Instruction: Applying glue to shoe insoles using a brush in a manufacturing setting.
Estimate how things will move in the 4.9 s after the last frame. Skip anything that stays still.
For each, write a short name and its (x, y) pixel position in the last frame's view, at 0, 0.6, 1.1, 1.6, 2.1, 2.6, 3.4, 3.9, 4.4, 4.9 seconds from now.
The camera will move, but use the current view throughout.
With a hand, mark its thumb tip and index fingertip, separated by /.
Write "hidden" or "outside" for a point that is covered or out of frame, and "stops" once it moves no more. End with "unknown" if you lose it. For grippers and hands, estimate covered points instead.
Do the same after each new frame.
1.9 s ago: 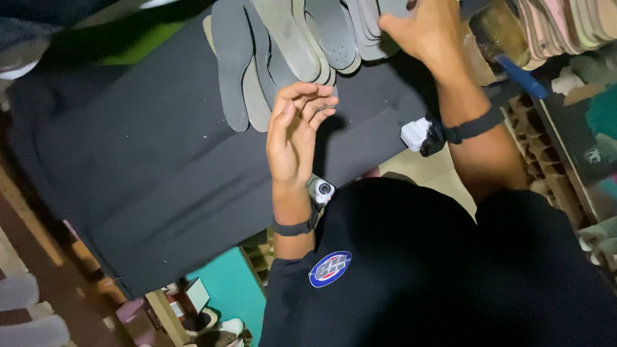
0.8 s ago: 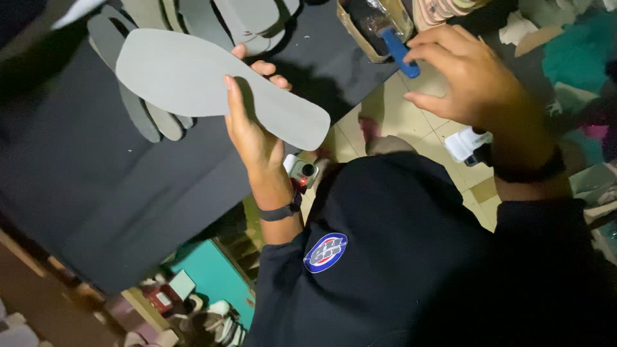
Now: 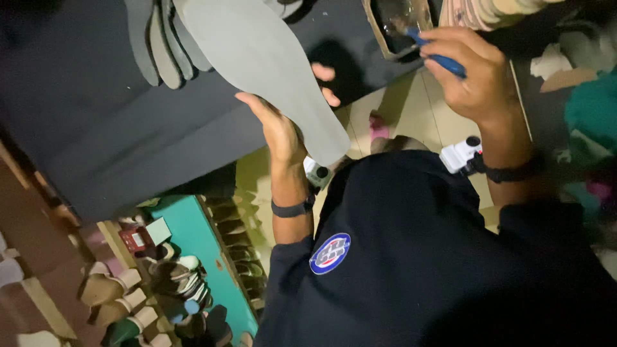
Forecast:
light grey insole: (270, 66) (289, 89) (295, 99) (289, 96) (305, 98) (300, 99) (308, 95) (305, 90) (309, 91) (324, 91)
blue-handled glue brush: (426, 46) (454, 44) (454, 72) (367, 139) (362, 98) (365, 106) (366, 133) (362, 155) (381, 81) (406, 75)
left hand: (237, 97)/(309, 65) (239, 102)/(317, 72) (256, 117)/(326, 99) (245, 116)/(315, 87) (261, 115)/(328, 98) (250, 112)/(323, 87) (258, 108)/(325, 81) (256, 104)/(319, 77) (260, 106)/(329, 87) (278, 105)/(344, 87)
right hand: (424, 63)/(425, 52) (447, 67)/(454, 52) (437, 97)/(417, 88) (344, 188)/(346, 181) (348, 171)/(354, 167) (356, 170)/(363, 157) (370, 182)/(377, 175) (366, 196)/(370, 188) (379, 145)/(389, 132) (398, 132)/(411, 121)

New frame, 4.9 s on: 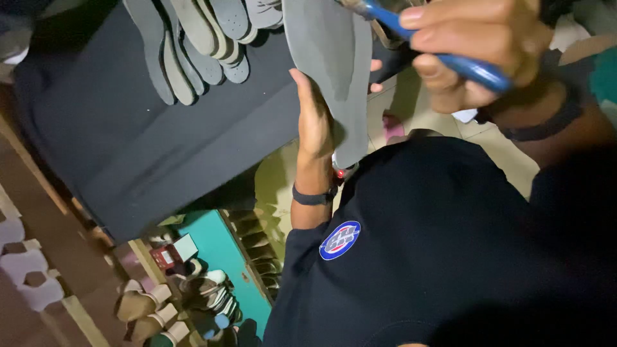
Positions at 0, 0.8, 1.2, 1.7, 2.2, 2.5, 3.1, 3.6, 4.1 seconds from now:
light grey insole: (334, 54) (333, 67) (318, 67) (283, 66) (245, 74) (192, 81) (167, 98) (161, 97) (165, 103)
blue-handled glue brush: (416, 35) (380, 79) (409, 111) (360, 145) (274, 106) (288, 153) (209, 171) (197, 125) (195, 119)
left hand: (290, 73)/(353, 49) (293, 81)/(346, 66) (268, 84)/(333, 50) (238, 83)/(297, 47) (200, 83)/(255, 69) (144, 87)/(201, 66) (136, 93)/(179, 85) (137, 96)/(168, 89) (140, 96)/(173, 90)
right hand: (410, 64)/(421, 45) (384, 104)/(387, 85) (417, 130)/(423, 114) (368, 168)/(367, 158) (287, 137)/(277, 126) (296, 170)/(282, 157) (214, 183)/(205, 172) (209, 137)/(206, 128) (208, 147)/(207, 135)

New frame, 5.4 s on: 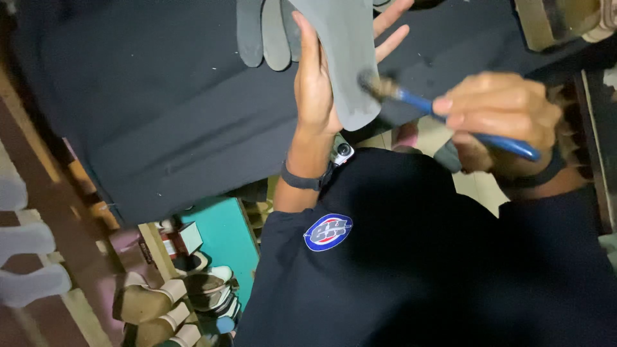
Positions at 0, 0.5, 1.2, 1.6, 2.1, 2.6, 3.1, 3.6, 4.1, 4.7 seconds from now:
light grey insole: (339, 17) (324, 20) (354, 23) (456, 27) (561, 30) (580, 28) (589, 45) (589, 44) (572, 51) (572, 56)
blue-handled glue brush: (443, 116) (430, 140) (443, 133) (600, 78) outside outside outside outside outside outside
left hand: (289, 20)/outside (270, 29)/outside (297, 33)/(362, 5) (412, 38)/(471, 29) (524, 53)/(556, 41) (546, 51)/(574, 22) (563, 75)/(576, 47) (560, 77)/(572, 49) (537, 80)/(556, 56) (542, 86)/(553, 62)
right hand: (441, 142)/(452, 127) (433, 159)/(443, 147) (450, 152)/(455, 135) (610, 123)/outside outside outside outside outside outside outside

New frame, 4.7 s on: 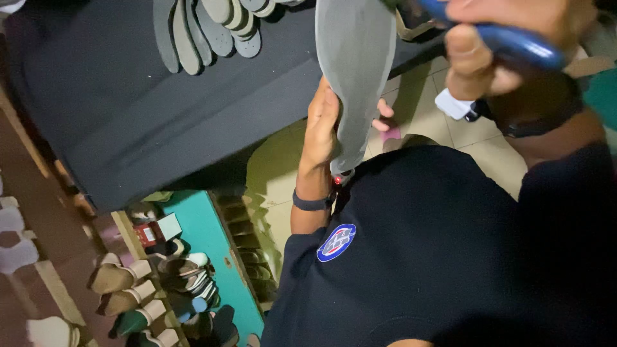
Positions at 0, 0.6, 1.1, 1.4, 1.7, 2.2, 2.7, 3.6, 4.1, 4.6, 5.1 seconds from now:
light grey insole: (357, 60) (351, 63) (346, 62) (325, 64) (329, 55) (268, 49) (242, 61) (233, 101) (185, 124) (112, 146) (41, 113)
blue-handled glue brush: (458, 19) (444, 27) (421, 42) (400, 101) (407, 59) (454, 65) (524, 17) outside stops
left hand: (326, 90)/(355, 64) (323, 90)/(352, 62) (311, 85)/(343, 60) (302, 85)/(324, 52) (303, 76)/(321, 41) (237, 64)/(253, 30) (209, 75)/(224, 46) (209, 110)/(213, 80) (165, 142)/(158, 115) (92, 167)/(83, 145) (28, 154)/(22, 136)
right hand: (446, 49)/(457, 21) (443, 66)/(453, 40) (414, 87)/(421, 73) (401, 116)/(410, 104) (402, 94)/(413, 70) (459, 88)/(457, 65) (471, 36)/(480, 28) (462, 46)/(454, 35) (264, 79)/(255, 76) (160, 142)/(144, 132) (41, 103)/(35, 97)

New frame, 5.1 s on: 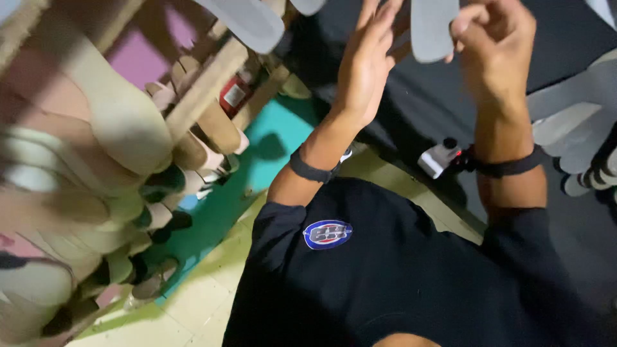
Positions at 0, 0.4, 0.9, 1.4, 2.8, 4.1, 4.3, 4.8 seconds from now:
light grey insole: (434, 14) outside hidden hidden hidden hidden hidden hidden
blue-handled glue brush: (541, 319) (541, 319) (541, 319) (541, 319) (541, 319) (541, 319) (541, 319) outside
left hand: (377, 18)/outside outside outside (361, 25)/(378, 21) outside outside outside outside
right hand: (456, 20)/(461, 8) outside unknown

